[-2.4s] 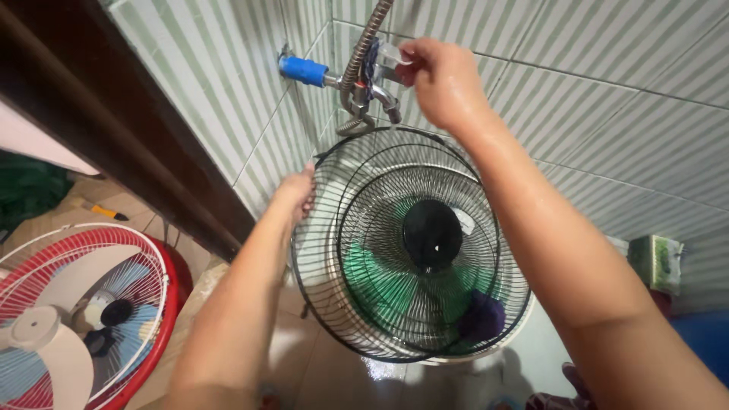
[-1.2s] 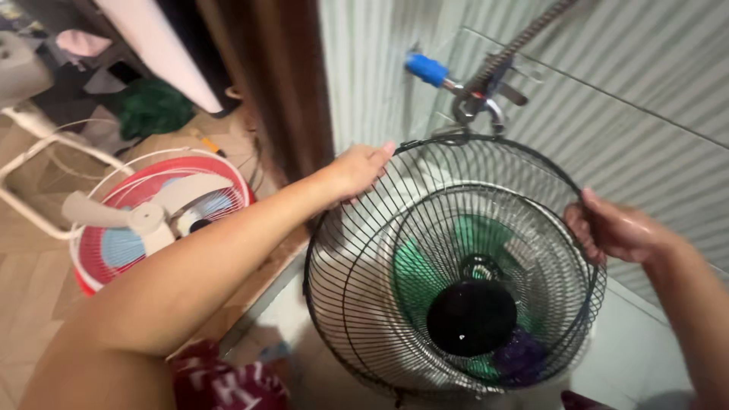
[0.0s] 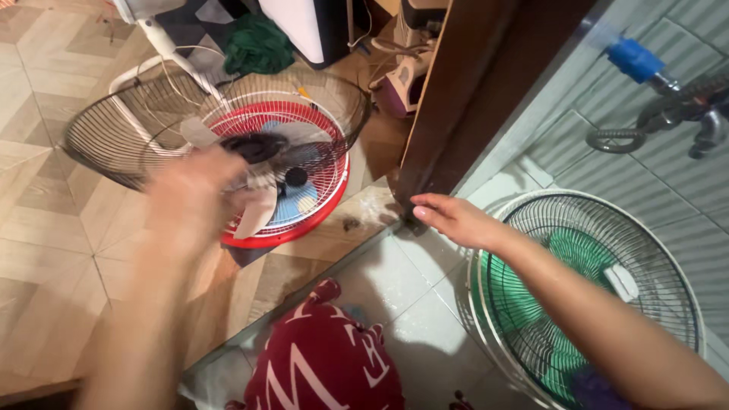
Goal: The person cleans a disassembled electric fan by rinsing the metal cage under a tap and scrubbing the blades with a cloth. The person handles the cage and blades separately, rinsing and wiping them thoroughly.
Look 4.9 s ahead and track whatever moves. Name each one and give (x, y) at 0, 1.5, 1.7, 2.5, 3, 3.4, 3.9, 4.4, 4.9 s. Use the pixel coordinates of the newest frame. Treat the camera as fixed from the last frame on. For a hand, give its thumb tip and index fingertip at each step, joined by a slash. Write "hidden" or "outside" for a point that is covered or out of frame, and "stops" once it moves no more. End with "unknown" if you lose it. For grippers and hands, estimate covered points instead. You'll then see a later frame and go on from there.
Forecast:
black wire fan grille with solid round hub: (233, 139) (331, 171) stops
black wire fan grille with open ring hub: (587, 305) (587, 305) (587, 305) (587, 305) (587, 305) (587, 305) (587, 305) (587, 305) (603, 315)
purple cloth: (595, 389) (595, 389) (595, 389) (654, 280) (657, 295) (632, 268) (703, 282) (654, 301) outside
white soap bar: (621, 282) (621, 282) (621, 282) (601, 264) (588, 252) (600, 267) (620, 293) (618, 293) outside
left hand: (257, 197)/(235, 182) (588, 259)/(578, 238) (590, 278)/(582, 262) (563, 232)/(561, 224) (605, 257)/(599, 244) (602, 249)/(626, 261) (650, 266)/(665, 263) (650, 265)/(637, 276) (526, 243)/(520, 236)
right hand: (417, 213)/(412, 202) (617, 296)/(630, 305) (595, 319)/(601, 321) (617, 274)/(647, 265) (633, 297)/(664, 296) (621, 278)/(638, 275) (689, 263)/(695, 261) (645, 276)/(646, 273) outside

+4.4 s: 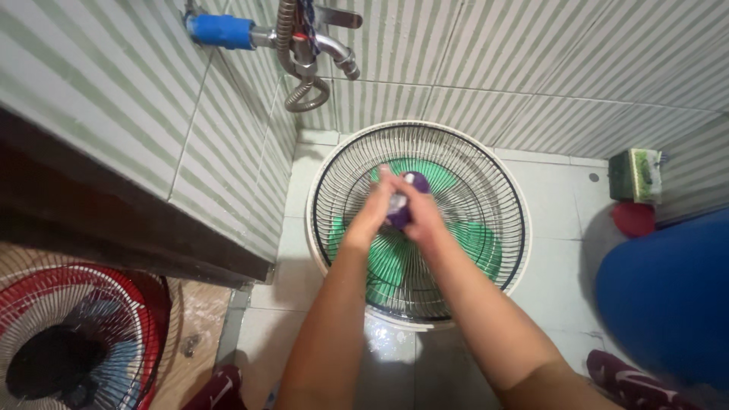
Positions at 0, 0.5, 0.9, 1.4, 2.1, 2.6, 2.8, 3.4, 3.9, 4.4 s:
black wire fan grille with open ring hub: (417, 219) (419, 217) (425, 219) (416, 210) (385, 176) (427, 215) (424, 211) (430, 193) (427, 201) (420, 199)
purple cloth: (408, 196) (514, 190) (545, 200) (554, 198) (495, 240) (457, 155) (415, 163) (361, 188) (363, 186) (426, 171)
white soap bar: (396, 204) (511, 175) (538, 195) (553, 183) (485, 253) (483, 248) (483, 248) (483, 248) (483, 248) hidden
left hand: (388, 172)/(399, 179) (320, 221)/(314, 219) (325, 215)/(318, 217) (322, 208)/(308, 208) (293, 143)/(296, 149) (335, 197)/(348, 208) (324, 198)/(348, 205) (340, 176)/(365, 174) (347, 190)/(362, 189) (319, 191)/(357, 181)
right hand: (395, 180)/(399, 174) (497, 182)/(502, 182) (529, 192)/(539, 184) (536, 191)/(547, 183) (479, 238)/(491, 239) (460, 147)/(465, 136) (421, 155)/(433, 152) (357, 208)/(360, 180) (371, 210)/(373, 188) (438, 163)/(441, 159)

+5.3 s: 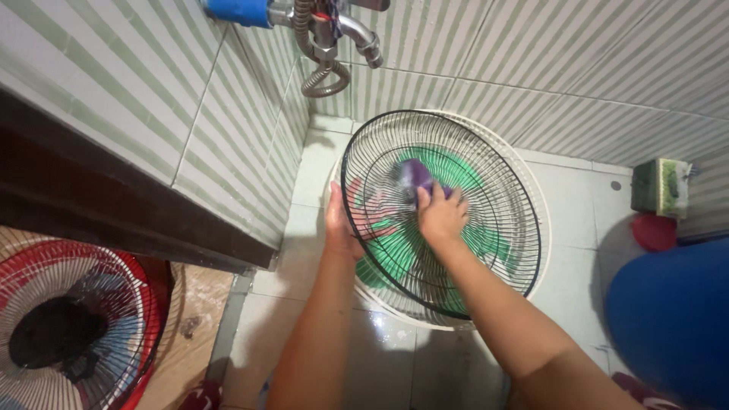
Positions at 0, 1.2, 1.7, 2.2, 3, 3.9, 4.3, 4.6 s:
purple cloth: (419, 180) (423, 173) (396, 193) (414, 192) (370, 239) (427, 190) (397, 200) (393, 203)
left hand: (330, 189)/(362, 182) (332, 204)/(350, 187) (344, 197)/(351, 180) (340, 189)/(372, 199) (338, 202)/(362, 193) (349, 220)/(370, 210) (343, 219)/(371, 212) (353, 220)/(373, 215)
right hand: (422, 191)/(438, 178) (409, 181)/(429, 167) (400, 213)/(407, 189) (419, 177)/(421, 174) (376, 226)/(372, 219) (430, 154)/(433, 159) (424, 192)/(429, 178) (389, 220)/(390, 185)

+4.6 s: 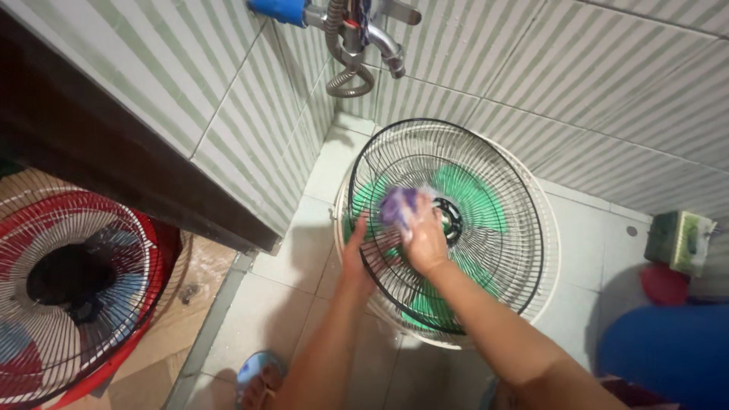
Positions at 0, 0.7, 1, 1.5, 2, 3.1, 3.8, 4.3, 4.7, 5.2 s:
purple cloth: (400, 210) (382, 204) (417, 193) (389, 232) (375, 214) (383, 225) (427, 208) (376, 220) (373, 221) (425, 195)
left hand: (358, 220)/(379, 218) (344, 203)/(369, 197) (335, 208)/(360, 203) (355, 210)/(382, 212) (352, 200)/(376, 200) (370, 200)/(383, 197) (379, 220)/(382, 197) (364, 221)/(380, 212) (363, 216)/(380, 206) (362, 223)/(373, 207)
right hand: (393, 226)/(400, 192) (387, 242)/(376, 210) (425, 211)/(423, 200) (387, 229)/(384, 187) (369, 215)/(367, 206) (392, 225)/(392, 220) (424, 190)/(448, 188) (379, 243)/(369, 224) (374, 235)/(361, 219) (424, 186)/(431, 176)

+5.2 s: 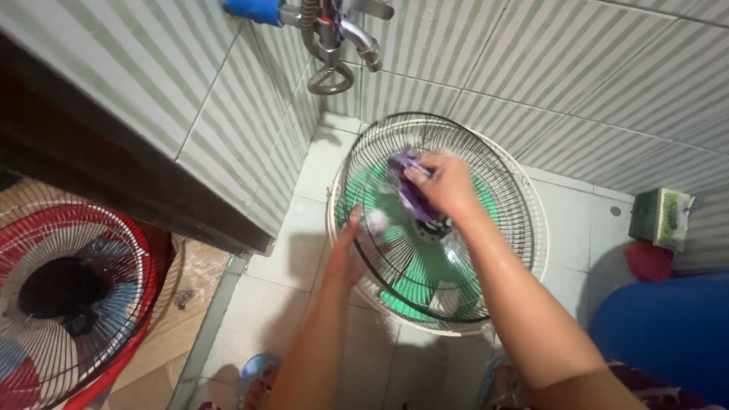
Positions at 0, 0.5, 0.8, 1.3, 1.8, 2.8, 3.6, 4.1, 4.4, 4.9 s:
black wire fan grille with open ring hub: (434, 219) (423, 213) (431, 210) (423, 205) (426, 208) (438, 215) (436, 209) (447, 209) (446, 209) (440, 217)
purple cloth: (411, 184) (412, 154) (384, 218) (355, 221) (355, 219) (415, 192) (417, 188) (391, 194) (379, 189) (420, 182)
left hand: (352, 216)/(363, 200) (324, 210)/(360, 199) (353, 211)/(377, 200) (332, 199)/(350, 188) (334, 194)/(357, 195) (353, 204)/(368, 195) (374, 190)/(375, 179) (369, 190)/(381, 177) (370, 187)/(386, 180) (369, 173)/(387, 183)
right hand: (410, 176)/(416, 166) (447, 121)/(438, 120) (389, 241)/(386, 197) (359, 229)/(356, 232) (369, 228)/(358, 207) (415, 203)/(416, 192) (429, 179)/(442, 184) (380, 215)/(383, 185) (370, 212)/(378, 182) (407, 201)/(418, 175)

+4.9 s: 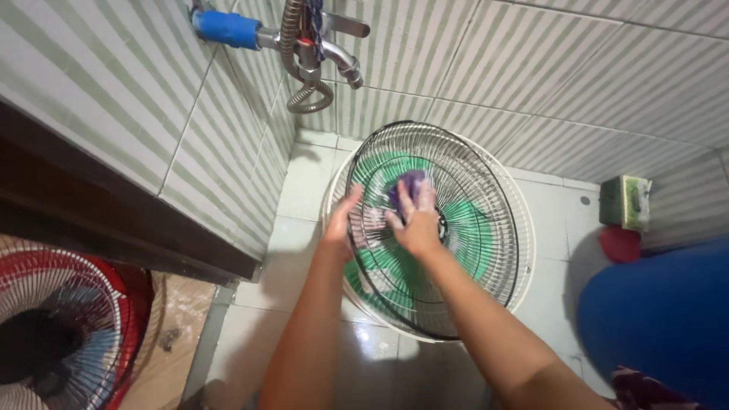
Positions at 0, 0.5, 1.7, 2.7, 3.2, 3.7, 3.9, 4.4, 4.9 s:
black wire fan grille with open ring hub: (432, 227) (427, 219) (426, 215) (449, 220) (556, 114) (437, 201) (423, 205) (427, 202) (435, 220)
purple cloth: (408, 191) (381, 195) (382, 233) (609, 194) (683, 186) (441, 156) (395, 161) (394, 164) (478, 183)
left hand: (357, 188)/(376, 196) (353, 192)/(371, 191) (347, 187)/(375, 198) (460, 316)/(465, 312) (507, 51)/(497, 59) (360, 151)/(364, 158) (340, 152)/(344, 173) (343, 156)/(345, 179) (336, 158)/(353, 179)
right hand: (397, 211)/(405, 185) (385, 202)/(389, 194) (389, 258)/(382, 244) (679, 175)/(637, 163) outside (441, 180)/(437, 161) (391, 188)/(408, 149) (380, 208)/(388, 177) (511, 158)/(490, 173)

